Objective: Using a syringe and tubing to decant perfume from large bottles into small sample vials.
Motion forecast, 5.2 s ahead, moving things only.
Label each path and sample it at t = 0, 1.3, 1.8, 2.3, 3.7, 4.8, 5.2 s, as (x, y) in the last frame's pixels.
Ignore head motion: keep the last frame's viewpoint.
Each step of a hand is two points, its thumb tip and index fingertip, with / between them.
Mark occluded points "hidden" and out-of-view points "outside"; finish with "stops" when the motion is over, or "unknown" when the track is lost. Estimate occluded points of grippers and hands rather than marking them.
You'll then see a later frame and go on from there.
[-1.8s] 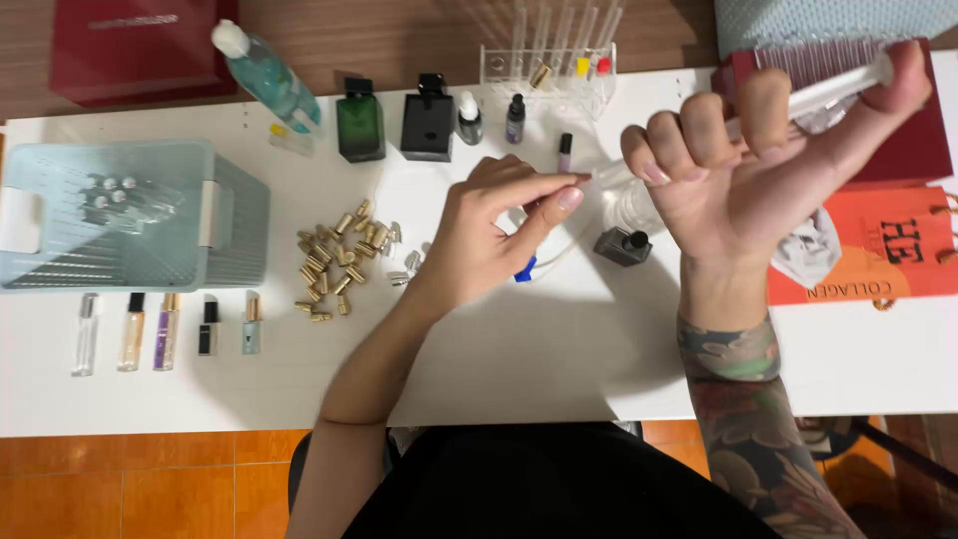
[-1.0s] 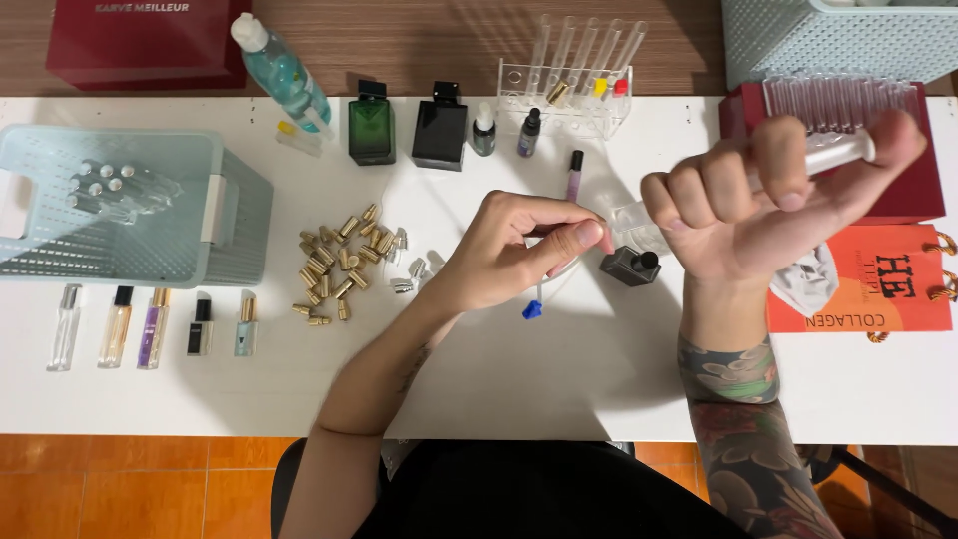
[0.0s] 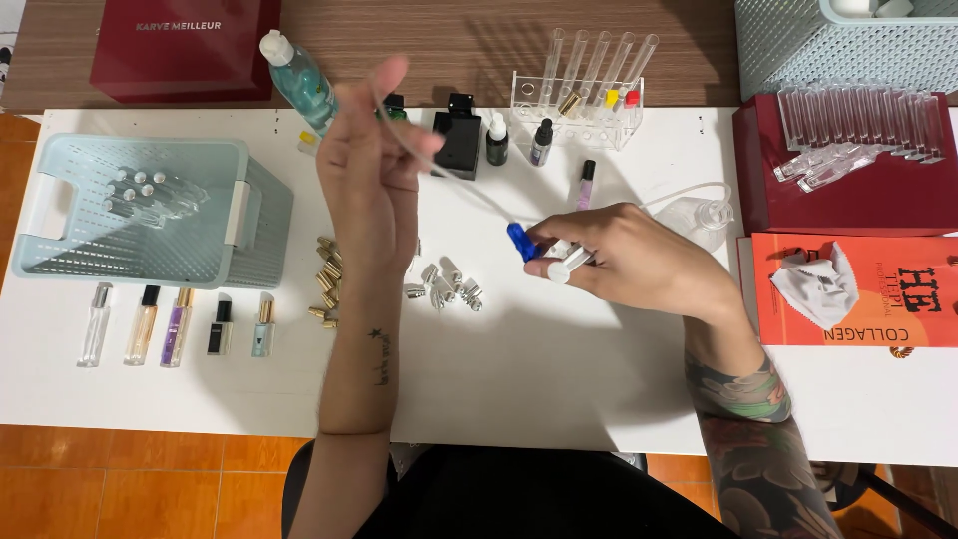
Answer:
clear plastic syringe: (581, 258) (686, 189) (786, 184) (881, 179) (815, 161) (762, 197) (758, 195)
clear tubing with blue connector: (457, 183) (486, 176) (581, 202) (619, 200) (619, 200) hidden hidden
small clear glass vial: (558, 245) (558, 245) (558, 245) (558, 245) (582, 203) (640, 239) (638, 237)
left hand: (352, 108)/(399, 77) (562, 209)/(568, 206) (544, 223)/(543, 216) (541, 262)/(561, 214) (588, 225)/(592, 195) (645, 264)/(647, 226) (644, 262)/(642, 225)
right hand: (539, 274)/(534, 241) (648, 194)/(647, 183) unknown

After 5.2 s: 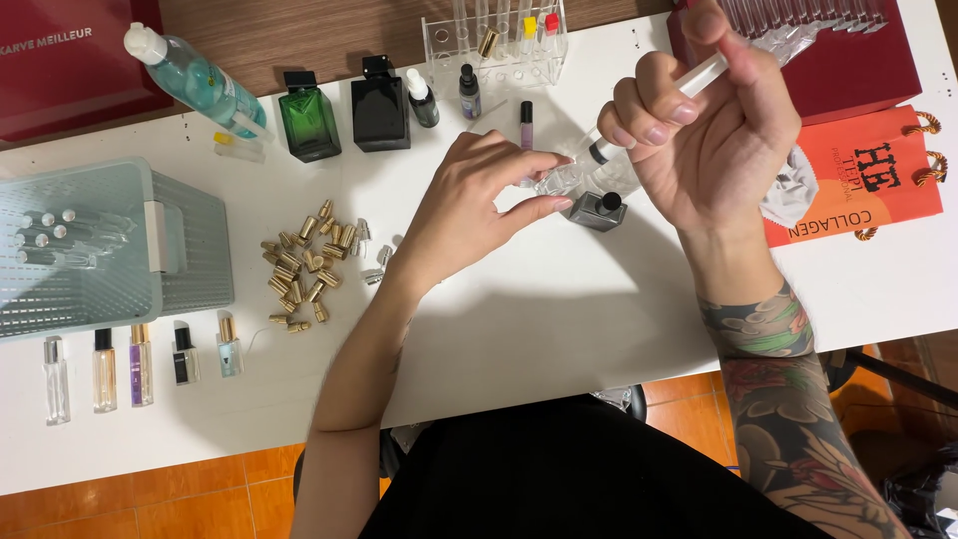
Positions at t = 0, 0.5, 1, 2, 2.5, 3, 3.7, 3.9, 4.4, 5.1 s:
clear plastic syringe: (659, 108) (638, 122) (593, 115) (649, 93) (652, 88) (623, 89) (594, 114) (579, 130) (579, 129) (581, 137)
clear tubing with blue connector: hidden hidden hidden (440, 138) (447, 134) (441, 142) (426, 155) (424, 155) (425, 156) (420, 165)
small clear glass vial: (551, 180) (538, 184) (511, 179) (472, 215) stops
left hand: (566, 205)/(556, 166) (562, 208)/(557, 168) (535, 193)/(525, 166) (455, 165)/(458, 150) (485, 126)/(473, 129) (474, 132)/(483, 117) (487, 132)/(489, 112) (486, 135)/(482, 117) stops
right hand: (737, 44)/(708, 79) (700, 67)/(696, 86) (596, 102)/(607, 71) (675, 61)/(698, 35) (682, 60)/(702, 52) (648, 76)/(679, 66) (578, 128)/(590, 110) (565, 144)/(575, 120) (561, 143)/(573, 119) (569, 145)/(584, 127)

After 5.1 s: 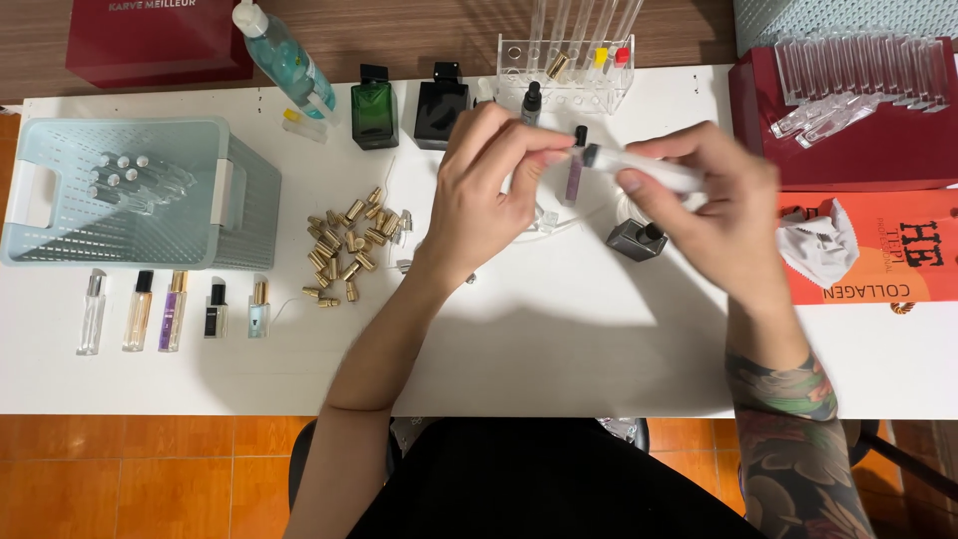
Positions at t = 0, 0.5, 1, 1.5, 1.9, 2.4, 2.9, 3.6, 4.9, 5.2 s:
clear plastic syringe: (644, 168) (830, 111) (876, 101) (856, 121) (664, 202) (598, 184) (572, 202) (612, 179) (800, 164) (792, 175)
clear tubing with blue connector: (536, 156) (645, 76) (682, 61) (675, 72) (548, 114) (479, 134) (441, 89) (463, 77) (566, 274) (564, 281)
left hand: (555, 150)/(560, 136) (564, 153)/(577, 189) (577, 195)/(610, 171) (614, 228)/(629, 197) (627, 193)/(665, 171) (540, 156)/(599, 146) (486, 126)/(535, 139) (517, 114)/(573, 116) (627, 230)/(638, 208) (615, 232)/(621, 217)
right hand: (632, 173)/(648, 160) (831, 123)/(838, 122) (879, 115)/(872, 111) (882, 127)/(882, 118) (672, 222)/(712, 175) (619, 215)/(637, 226) (605, 247)/(624, 249) (687, 262)/(708, 255) (886, 154)/(865, 138) outside/(820, 211)

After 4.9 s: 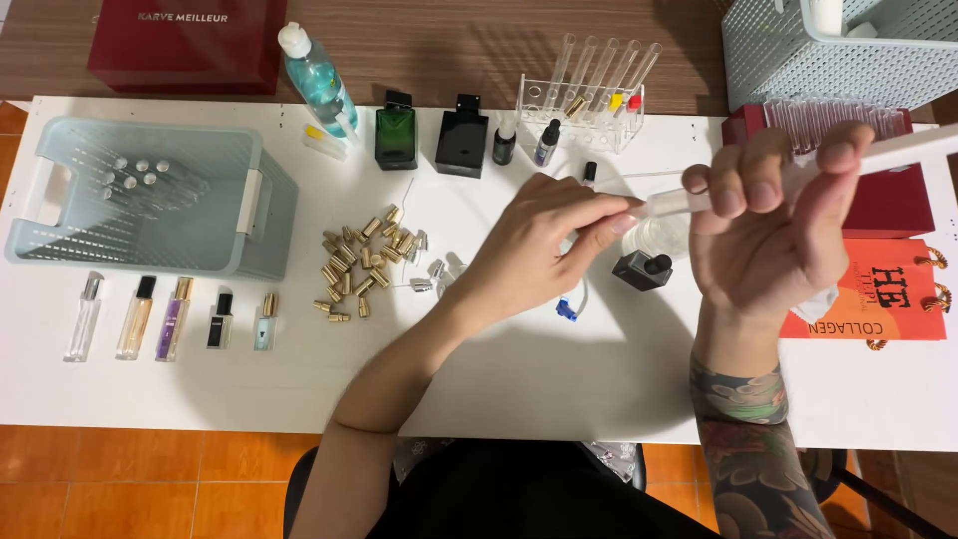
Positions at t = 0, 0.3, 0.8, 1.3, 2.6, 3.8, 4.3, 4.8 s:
clear plastic syringe: (778, 180) (771, 189) (755, 192) (743, 193) (758, 241) (592, 273) (576, 250) (588, 232)
clear tubing with blue connector: (569, 269) (568, 275) (554, 278) (548, 273) (511, 259) (531, 116) (487, 102) (462, 102)
left hand: (629, 229)/(639, 210) (619, 229)/(625, 216) (617, 233)/(618, 218) (614, 229)/(616, 222) (519, 194)/(539, 196) (553, 218)/(569, 188) (529, 177)/(535, 160) (530, 183)/(533, 174)
right hand: (848, 174)/(833, 158) (941, 192)/(795, 220) (926, 190)/(785, 212) (897, 165)/(785, 213) (783, 275)/(732, 228) (607, 283)/(560, 254) (548, 277)/(543, 236) (547, 233)/(544, 208)

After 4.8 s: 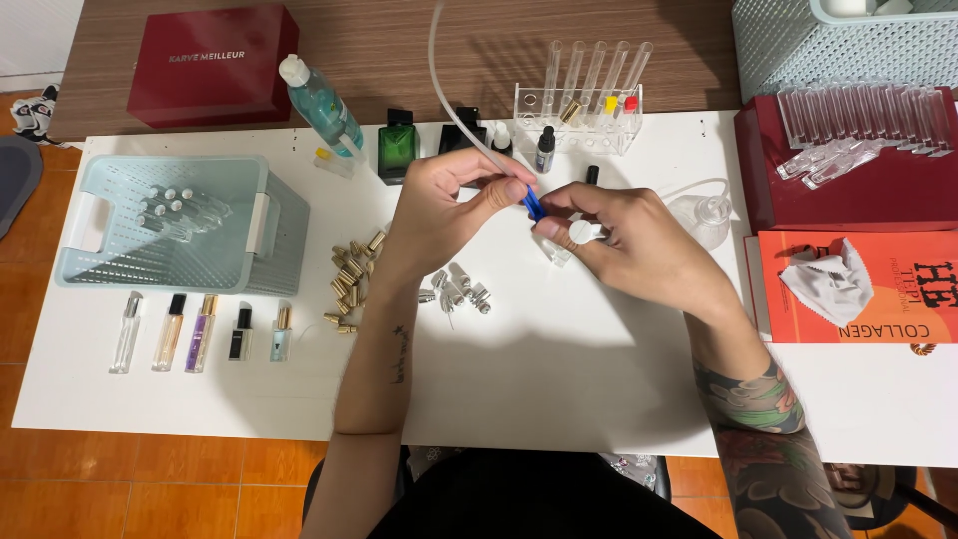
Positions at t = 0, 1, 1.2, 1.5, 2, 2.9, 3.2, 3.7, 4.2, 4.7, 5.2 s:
clear plastic syringe: (587, 232) (768, 215) (896, 183) (920, 155) (887, 153) (870, 167) (867, 168) (879, 152) (870, 133) (869, 126) (837, 133)
clear tubing with blue connector: (454, 115) (518, 171) (567, 193) (648, 203) (564, 190) (535, 203) (519, 191) (532, 209) stops
small clear glass vial: (554, 250) (554, 250) (554, 250) (554, 250) (554, 250) (554, 250) (554, 250) (554, 250) (547, 234) (637, 208) hidden
left hand: (524, 188)/(527, 178) (574, 235)/(578, 220) (588, 245)/(594, 230) (602, 256)/(608, 246) (515, 246)/(534, 237) (500, 252)/(494, 207) (501, 248)/(485, 203) (534, 266)/(523, 222) (537, 253)/(520, 233) (560, 236)/(532, 208) (555, 249)/(526, 213)
right hand: (544, 236)/(542, 211) (745, 177)/(709, 202) (868, 152)/(839, 161) (956, 115)/(923, 126) (865, 165)/(850, 167) (858, 171)/(848, 167) (844, 174)/(837, 169) (946, 115)/(934, 105) (896, 111)/(891, 92) (884, 105)/(871, 93) outside/(830, 176)

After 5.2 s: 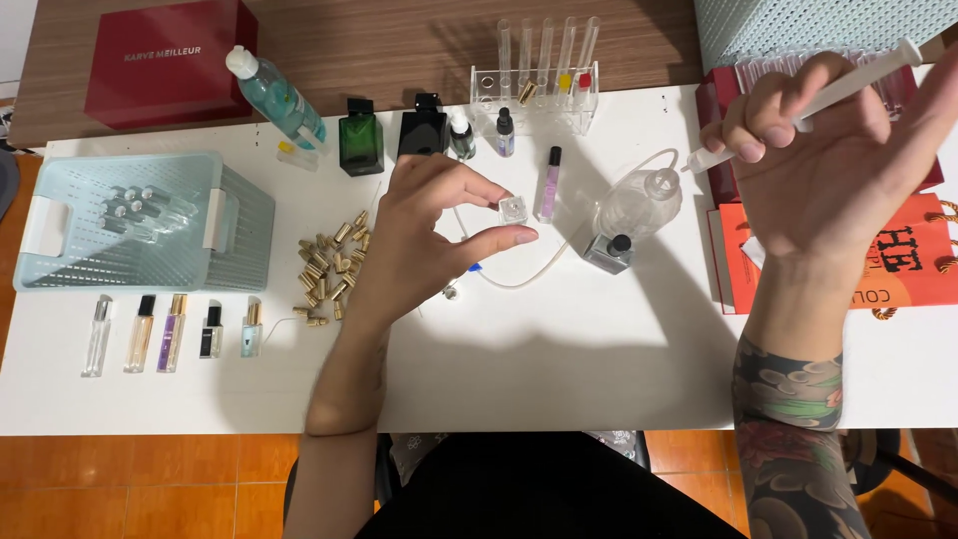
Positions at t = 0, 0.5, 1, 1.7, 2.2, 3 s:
clear plastic syringe: (801, 108) (773, 120) (763, 127) (753, 134) (762, 149) (696, 178)
small clear glass vial: (512, 210) (523, 197) (553, 201) (577, 205) (598, 218) (605, 227)
left hand: (526, 242)/(494, 208) (522, 232)/(490, 199) (539, 239)/(510, 202) (560, 246)/(541, 208) (591, 256)/(572, 216) (603, 267)/(579, 228)
right hand: outside/(796, 152) (887, 85)/(791, 161) (849, 80)/(784, 152) (834, 83)/(787, 153) (873, 106)/(799, 166) (769, 130)/(739, 193)

